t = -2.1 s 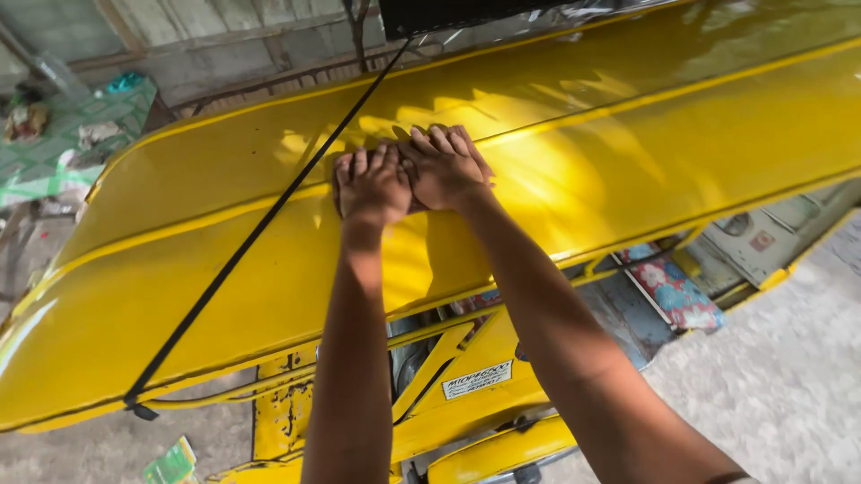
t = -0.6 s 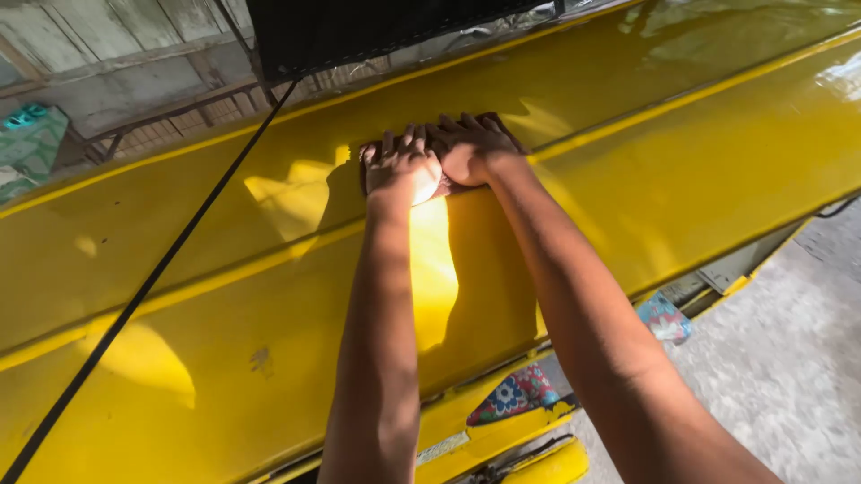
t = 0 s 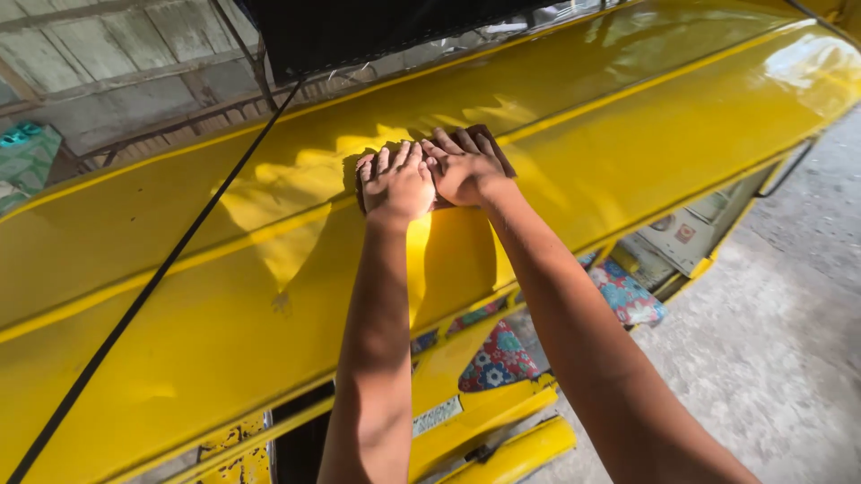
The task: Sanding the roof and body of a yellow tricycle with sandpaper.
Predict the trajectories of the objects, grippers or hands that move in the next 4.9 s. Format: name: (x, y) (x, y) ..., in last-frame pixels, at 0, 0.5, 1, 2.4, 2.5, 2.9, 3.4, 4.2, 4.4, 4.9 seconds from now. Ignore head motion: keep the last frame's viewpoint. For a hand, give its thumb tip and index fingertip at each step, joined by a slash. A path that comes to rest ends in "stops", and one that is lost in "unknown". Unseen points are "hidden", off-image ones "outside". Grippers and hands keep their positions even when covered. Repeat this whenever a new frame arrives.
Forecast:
brown sanding pad: (433, 171) (483, 245) (524, 188) (546, 205) (549, 211) (550, 190) (561, 121) (585, 170) (596, 192) (603, 171)
left hand: (425, 166)/(415, 145) (480, 242)/(469, 201) (519, 186)/(509, 155) (545, 205)/(536, 168) (548, 211)/(542, 173) (546, 192)/(539, 156) (557, 114)/(545, 95) (581, 170)/(576, 136) (596, 190)/(595, 154) (602, 168)/(598, 134)
right hand: (427, 165)/(426, 140) (484, 240)/(485, 195) (524, 183)/(519, 155) (551, 206)/(551, 165) (554, 211)/(554, 170) (552, 187)/(552, 149) (555, 115)/(553, 93) (588, 164)/(592, 128) (604, 186)/(608, 147) (607, 164)/(611, 129)

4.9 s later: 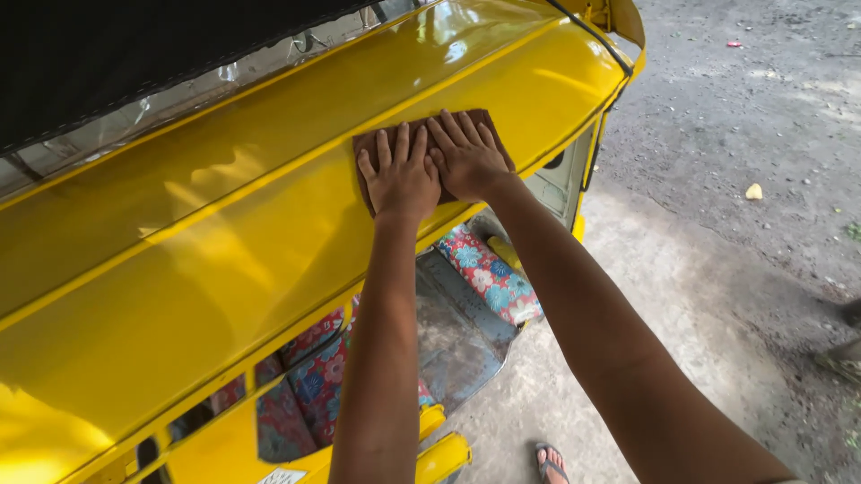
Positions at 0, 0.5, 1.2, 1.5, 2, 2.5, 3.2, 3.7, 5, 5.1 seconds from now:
brown sanding pad: (432, 163) (437, 71) (438, 80) (465, 123) (486, 148) (471, 62) (470, 62) (494, 112) (472, 67) (471, 68)
left hand: (428, 160)/(421, 127) (431, 64)/(419, 48) (433, 76)/(421, 59) (462, 124)/(450, 97) (484, 146)/(476, 114) (467, 59)/(454, 38) (466, 60)/(451, 43) (495, 114)/(480, 87) (472, 60)/(458, 43) (470, 61)/(456, 45)
right hand: (430, 156)/(433, 120) (434, 63)/(426, 45) (435, 71)/(427, 52) (466, 118)/(461, 87) (489, 139)/(487, 103) (469, 54)/(460, 36) (468, 57)/(457, 39) (498, 105)/(488, 77) (470, 67)/(460, 47) (470, 69)/(458, 55)

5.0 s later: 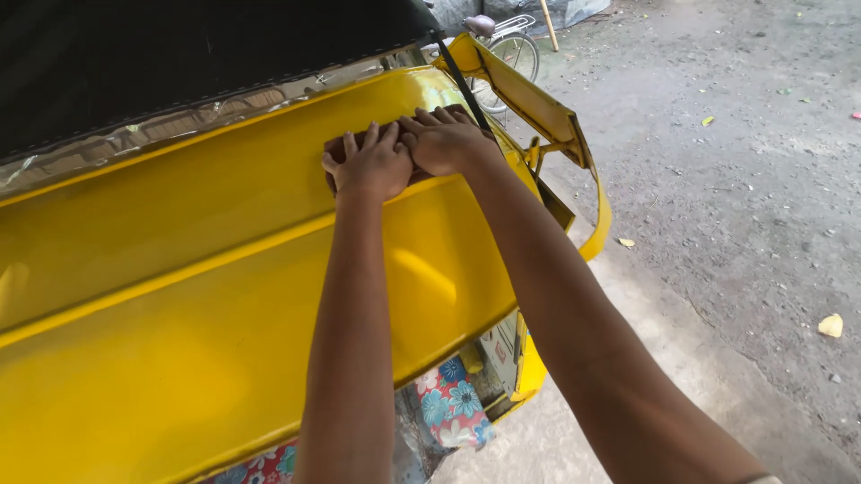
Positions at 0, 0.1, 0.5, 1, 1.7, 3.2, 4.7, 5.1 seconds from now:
brown sanding pad: (408, 151) (406, 152) (411, 186) (423, 242) (387, 140) (372, 224) (348, 289) (327, 264)
left hand: (398, 147)/(393, 122) (396, 148)/(391, 124) (406, 194)/(398, 162) (424, 246)/(411, 212) (378, 129)/(365, 110) (360, 223)/(348, 189) (339, 294)/(323, 251) (313, 269)/(303, 229)
right hand: (402, 152)/(401, 124) (402, 154)/(399, 133) (409, 183)/(411, 149) (427, 240)/(428, 196) (387, 128)/(374, 107) (370, 217)/(364, 178) (345, 290)/(341, 242) (321, 262)/(322, 220)

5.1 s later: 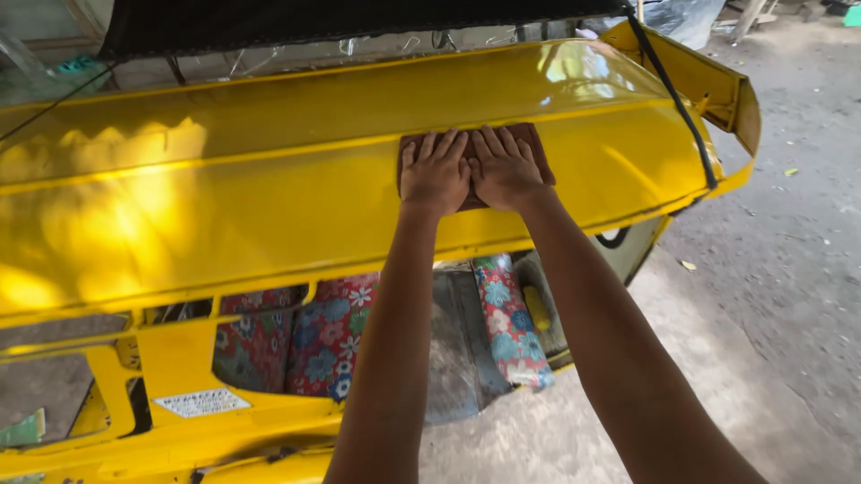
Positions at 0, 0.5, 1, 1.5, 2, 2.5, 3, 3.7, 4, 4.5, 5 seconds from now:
brown sanding pad: (474, 167) (479, 117) (470, 137) (446, 180) (426, 144) (425, 146) (409, 193) (362, 152) (363, 158) (354, 183) (328, 157)
left hand: (465, 165)/(463, 134) (467, 108)/(462, 93) (458, 133)/(456, 111) (437, 180)/(439, 150) (411, 132)/(410, 116) (412, 141)/(411, 124) (399, 195)/(400, 163) (344, 142)/(350, 126) (348, 147)/(350, 136) (345, 187)/(344, 156) (311, 150)/(315, 128)
right hand: (473, 161)/(477, 133) (479, 107)/(476, 91) (465, 130)/(468, 106) (444, 175)/(450, 144) (420, 134)/(422, 119) (418, 138)/(422, 117) (404, 192)/(410, 159) (349, 142)/(362, 124) (353, 148)/(359, 129) (350, 183)/(356, 150) (321, 150)/(330, 125)

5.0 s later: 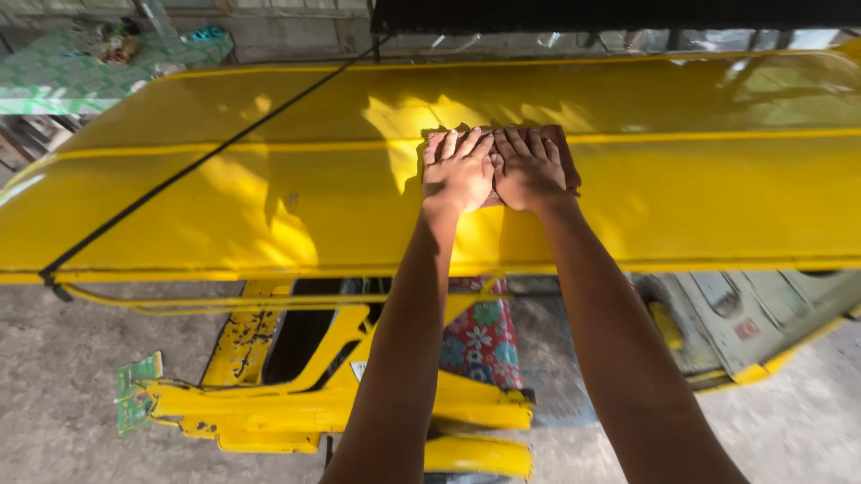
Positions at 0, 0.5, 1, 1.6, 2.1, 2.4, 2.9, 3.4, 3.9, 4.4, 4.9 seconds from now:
brown sanding pad: (498, 165) (479, 146) (480, 175) (465, 166) (467, 149) (449, 160) (415, 181) (387, 141) (393, 147) (430, 204) (478, 156)
left hand: (486, 157)/(486, 133) (465, 139)/(467, 123) (470, 177)/(472, 152) (452, 162)/(455, 138) (453, 143)/(455, 128) (438, 159)/(438, 136) (405, 180)/(407, 153) (373, 136)/(375, 118) (380, 149)/(381, 126) (428, 201)/(428, 170) (474, 151)/(475, 127)
right hand: (495, 158)/(501, 130) (471, 134)/(476, 113) (477, 174)/(487, 144) (459, 162)/(465, 137) (459, 150)/(464, 127) (437, 158)/(448, 133) (409, 180)/(420, 152) (376, 134)/(384, 117) (382, 147)/(388, 124) (428, 205)/(437, 173) (471, 157)/(480, 131)

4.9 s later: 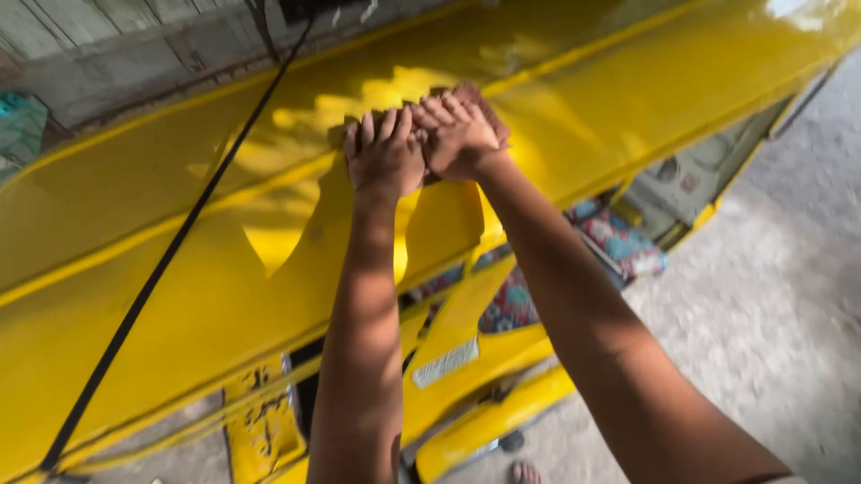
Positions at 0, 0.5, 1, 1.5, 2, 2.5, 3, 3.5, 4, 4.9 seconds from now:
brown sanding pad: (425, 137) (435, 130) (479, 180) (521, 161) (541, 103) (541, 120) (545, 144) (545, 96) (557, 99) (592, 89)
left hand: (419, 133)/(409, 106) (423, 124)/(415, 110) (474, 177)/(467, 144) (513, 159)/(509, 126) (532, 99)/(517, 79) (537, 122)/(526, 95) (539, 144)/(530, 109) (538, 94)/(523, 75) (550, 99)/(535, 78) (589, 88)/(574, 65)
right hand: (420, 140)/(415, 108) (428, 140)/(427, 105) (477, 180)/(479, 139) (520, 160)/(524, 123) (536, 109)/(530, 77) (541, 118)/(537, 85) (547, 147)/(546, 108) (545, 89)/(534, 70) (560, 96)/(547, 71) (592, 84)/(582, 59)

